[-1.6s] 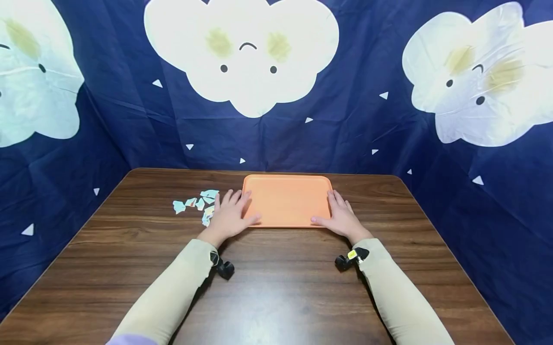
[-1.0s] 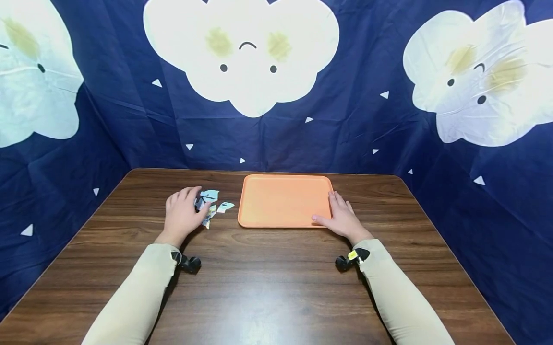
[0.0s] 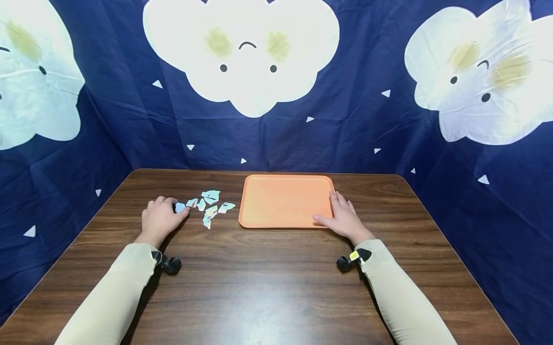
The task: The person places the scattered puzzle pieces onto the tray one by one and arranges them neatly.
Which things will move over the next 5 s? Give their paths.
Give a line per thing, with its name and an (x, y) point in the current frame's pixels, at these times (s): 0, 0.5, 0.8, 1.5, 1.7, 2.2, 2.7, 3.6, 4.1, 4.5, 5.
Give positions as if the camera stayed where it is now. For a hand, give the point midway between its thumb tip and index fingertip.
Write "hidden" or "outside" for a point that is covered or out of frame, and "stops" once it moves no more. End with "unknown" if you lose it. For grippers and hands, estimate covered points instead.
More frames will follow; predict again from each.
light blue puzzle piece: (180, 207) (181, 207) (181, 206) (180, 204) (182, 203) (184, 203) (191, 197) (206, 189) (217, 188) (227, 187) (236, 185)
left hand: (173, 206) (172, 210) (172, 209) (174, 204) (173, 204) (173, 204) (179, 195) (194, 190) (205, 189) (216, 188) (226, 186)

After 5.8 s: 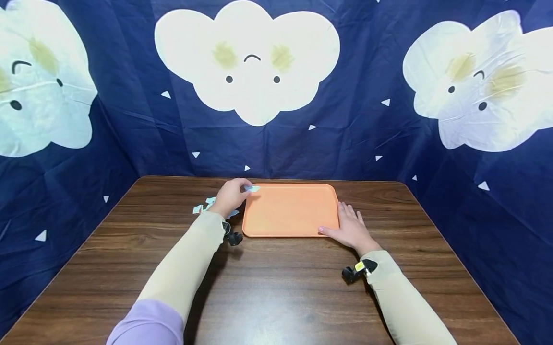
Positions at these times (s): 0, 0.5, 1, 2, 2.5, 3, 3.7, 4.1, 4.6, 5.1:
light blue puzzle piece: (252, 189) (258, 191) (261, 195) stops
left hand: (244, 190) (251, 191) (252, 196) (252, 199) (241, 193) (223, 193) (212, 198) stops

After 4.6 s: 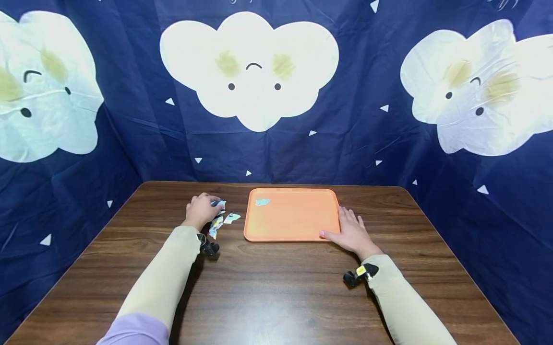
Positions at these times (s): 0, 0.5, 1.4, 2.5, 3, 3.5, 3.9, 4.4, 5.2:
large light blue puzzle piece with dark dot: (219, 204) (220, 203) (222, 200) (240, 197) (249, 197) (256, 196) (264, 196) (270, 196) (278, 198)
left hand: (212, 203) (209, 203) (210, 202) (229, 198) (238, 197) (247, 196) (254, 195) (260, 195) (268, 200)

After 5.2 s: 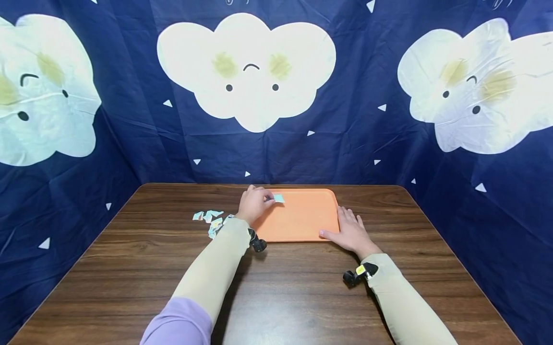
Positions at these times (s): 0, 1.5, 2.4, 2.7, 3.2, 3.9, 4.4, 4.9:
left hand: (267, 201) (270, 201) (235, 200) (222, 203) (204, 209) (194, 214) stops

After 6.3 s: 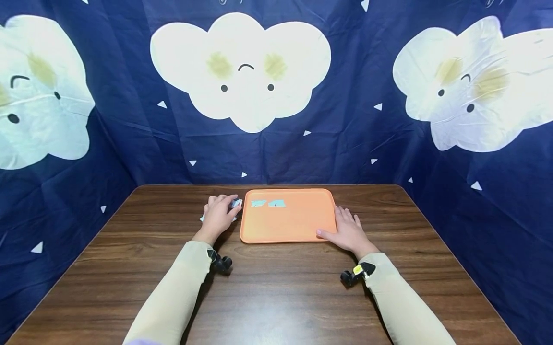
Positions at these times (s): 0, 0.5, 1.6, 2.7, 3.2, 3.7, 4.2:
small blue puzzle piece with reddish mark: (237, 203) (253, 200) (280, 197) (292, 202) stops
left hand: (231, 201) (246, 197) (274, 194) (288, 204) (287, 207) (285, 206) (283, 199)

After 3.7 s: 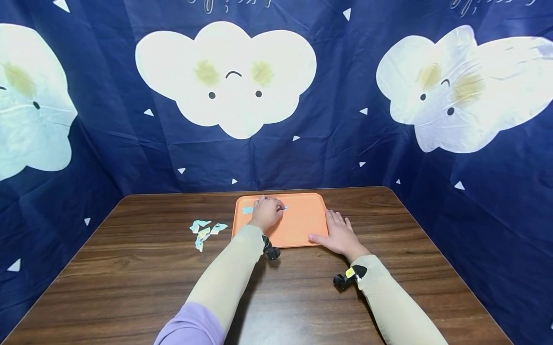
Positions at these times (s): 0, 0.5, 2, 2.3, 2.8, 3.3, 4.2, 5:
narrow light blue puzzle piece: (202, 223) (202, 223) (202, 223) (202, 223) (202, 223) (203, 221) (223, 211) (249, 207)
left hand: (277, 211) (274, 204) (207, 208) (199, 214) (194, 221) (195, 219) (216, 212) (245, 208)

